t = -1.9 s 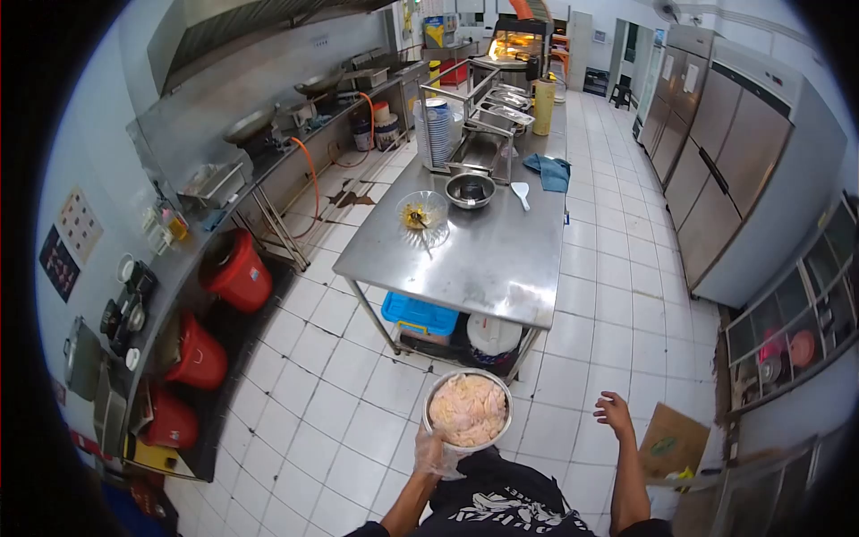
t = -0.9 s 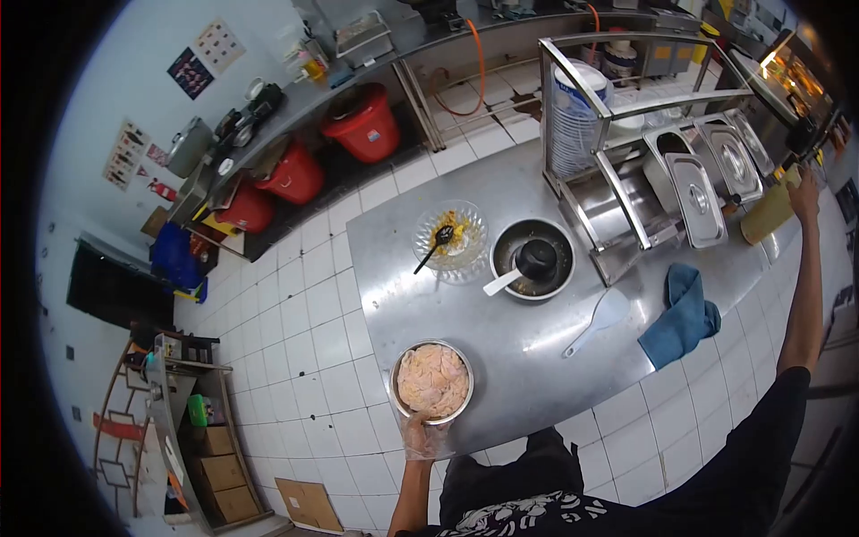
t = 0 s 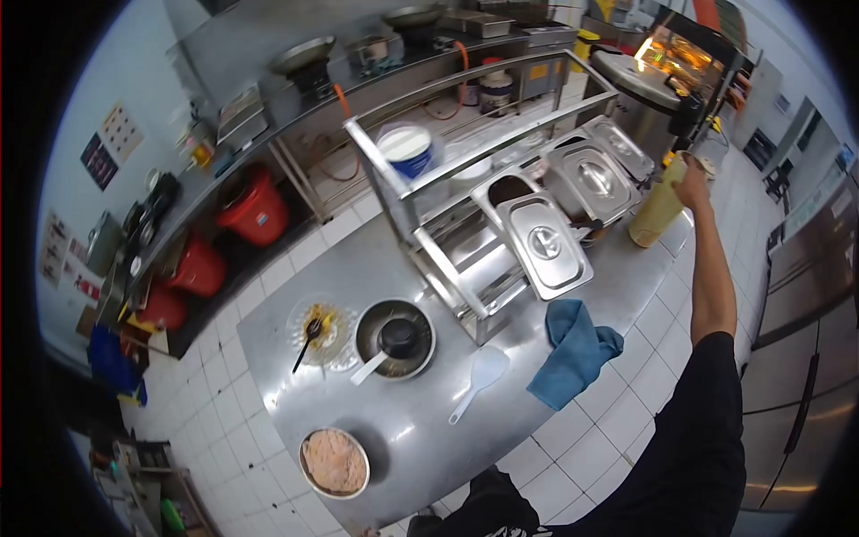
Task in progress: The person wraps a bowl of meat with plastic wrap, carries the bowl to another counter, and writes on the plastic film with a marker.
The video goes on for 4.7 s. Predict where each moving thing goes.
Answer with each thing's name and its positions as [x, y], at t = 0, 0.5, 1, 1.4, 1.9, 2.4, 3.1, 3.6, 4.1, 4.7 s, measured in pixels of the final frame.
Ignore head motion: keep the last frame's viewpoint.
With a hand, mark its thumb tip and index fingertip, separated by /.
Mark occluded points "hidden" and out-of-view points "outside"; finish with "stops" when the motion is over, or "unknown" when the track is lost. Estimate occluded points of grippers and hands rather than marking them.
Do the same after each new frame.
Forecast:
yellowish roll of plastic wrap: [663, 203] [673, 260] [508, 493] [401, 518] [402, 505] [397, 503] [388, 499] stops
left hand: [376, 536]/[369, 527] [364, 524]/[365, 519] [376, 525]/[391, 516] outside [327, 530]/[326, 524] [316, 525]/[313, 514] [318, 530]/[314, 517] [311, 533]/[312, 521] [310, 534]/[311, 522] outside/[309, 533]
right hand: [679, 179]/[689, 157] [703, 247]/[712, 258] [557, 522]/[570, 506] [411, 508]/[421, 511] [418, 485]/[430, 466] [400, 472]/[419, 453] [352, 525]/[345, 514] [327, 536]/[319, 531] [325, 536]/[320, 531] outside/[317, 532]

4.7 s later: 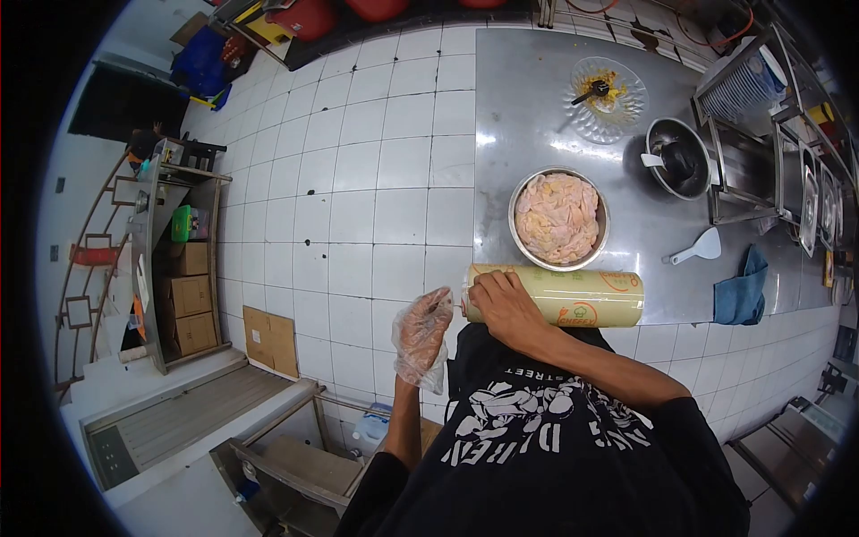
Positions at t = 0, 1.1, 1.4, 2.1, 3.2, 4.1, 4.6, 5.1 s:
metal bowl of raw meat: [557, 219] [557, 219] [557, 219] [557, 219] [557, 219] [557, 219] [552, 183] [556, 181]
yellowish roll of plastic wrap: [554, 295] [551, 293] [553, 293] [546, 294] [551, 305] [545, 258] stops
left hand: [450, 314]/[444, 292] [467, 324]/[468, 319] [468, 325]/[472, 320] [467, 321]/[468, 319] [439, 320]/[441, 316] [478, 111]/[473, 113] [500, 168]/[505, 165] [514, 146]/[520, 153]
right hand: [477, 307]/[477, 295] [538, 332]/[535, 323] [567, 327]/[564, 320] [598, 324]/[606, 311] [645, 358]/[659, 353] [601, 131]/[599, 139] [600, 164]/[587, 164] [593, 165]/[591, 176]

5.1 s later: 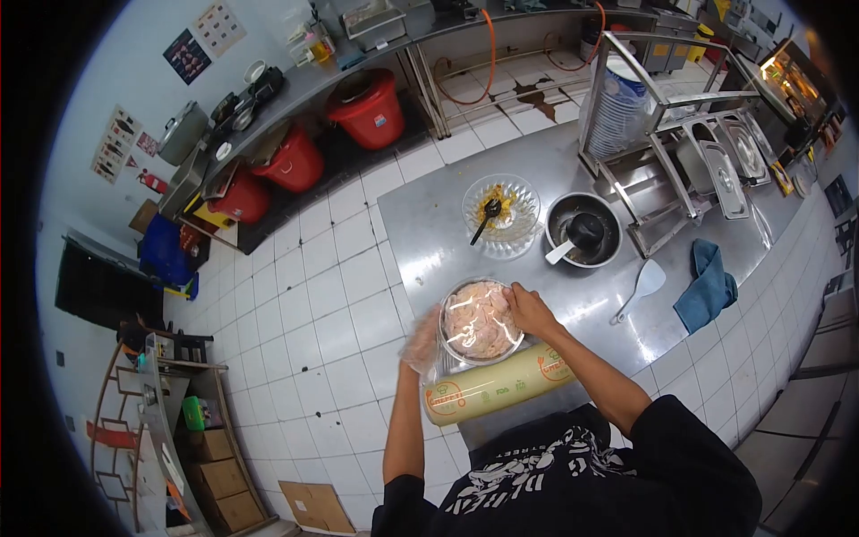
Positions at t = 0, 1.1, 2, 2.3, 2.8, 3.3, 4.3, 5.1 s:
metal bowl of raw meat: [481, 321] [495, 394] [451, 437] [465, 454] [438, 476] [559, 464] [805, 361] [843, 289]
yellowish roll of plastic wrap: [499, 384] [550, 377] [490, 401] [474, 392] [526, 319] [643, 410] hidden hidden
left hand: [437, 308]/[448, 306] [490, 388]/[513, 364] [477, 416]/[500, 392] [470, 435]/[493, 411] [427, 462]/[448, 437] [526, 475]/[539, 440] [802, 371]/[798, 357] [838, 279]/[833, 286]
right hand: [506, 292]/[511, 297] [551, 397]/[569, 352] [481, 427]/[468, 403] [458, 380]/[457, 362] [477, 342]/[477, 319] [675, 409]/[679, 363] [815, 381]/[809, 370] [852, 290]/[846, 285]

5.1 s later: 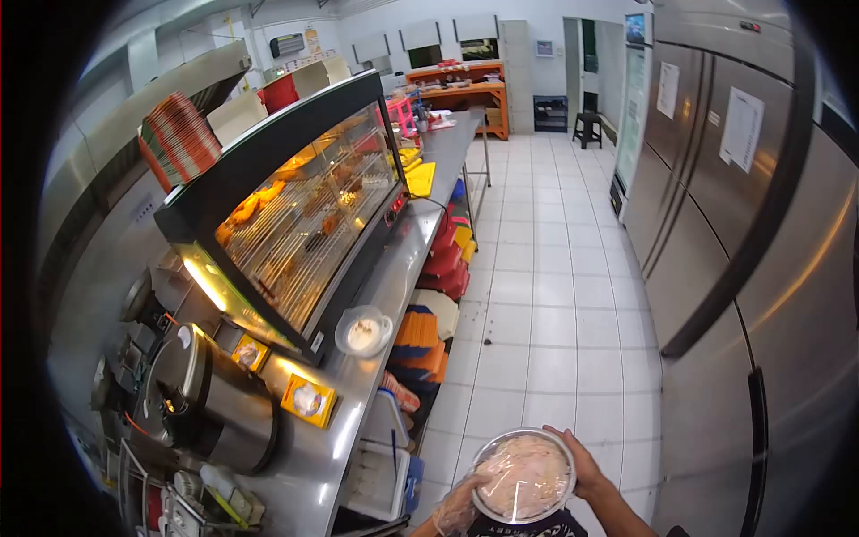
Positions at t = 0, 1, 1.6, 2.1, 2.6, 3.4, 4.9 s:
metal bowl of raw meat: [522, 477] [509, 195] [480, 143] [452, 138] stops
white marker with black cap: hidden hidden [408, 140] [408, 140] [406, 139] [452, 116] [459, 116]
left hand: [489, 476]/[501, 475] [496, 198]/[489, 203] [471, 138]/[464, 145] [446, 145]/[443, 152] [453, 136]/[451, 143] [455, 118]/[459, 123] [450, 114]/[449, 118]
right hand: [568, 430]/[543, 431] [522, 186]/[525, 186] [493, 141]/[491, 140] [463, 132]/[458, 133] [408, 139]/[407, 140] [450, 114]/[452, 116] [461, 115]/[462, 120]

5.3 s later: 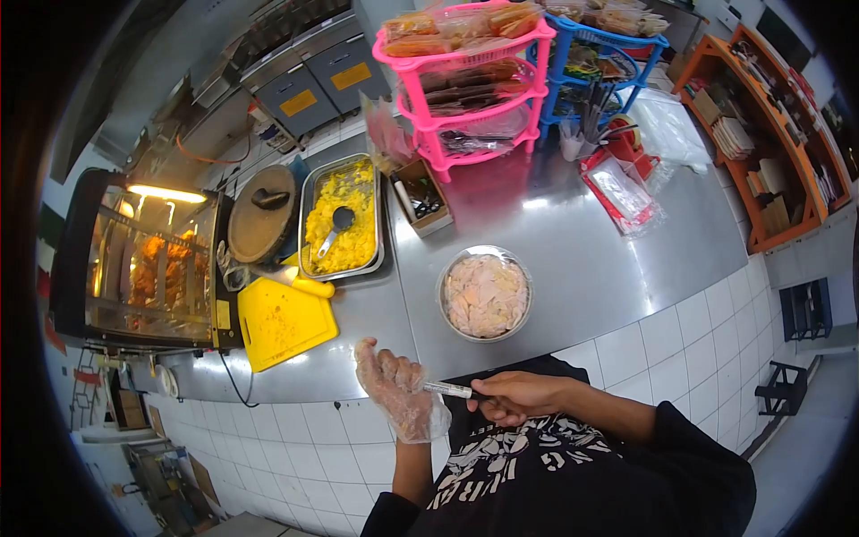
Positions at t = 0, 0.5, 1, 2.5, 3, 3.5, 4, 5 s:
white marker with black cap: [454, 391] [426, 375] [399, 367] [471, 370] [464, 370] [484, 253] [477, 261] [486, 261]
left hand: [362, 347]/[373, 344] [336, 337]/[344, 332] [318, 340]/[340, 332] [432, 332]/[453, 314] [417, 345]/[431, 340] [471, 335]/[445, 311] [470, 336]/[444, 310] [470, 335]/[458, 310]
right hand: [474, 382]/[472, 411] [448, 377]/[452, 380] [444, 364]/[456, 390] [467, 347]/[458, 319] [487, 389]/[489, 377] [462, 265]/[464, 259] [458, 273]/[462, 269] [465, 271]/[468, 268]

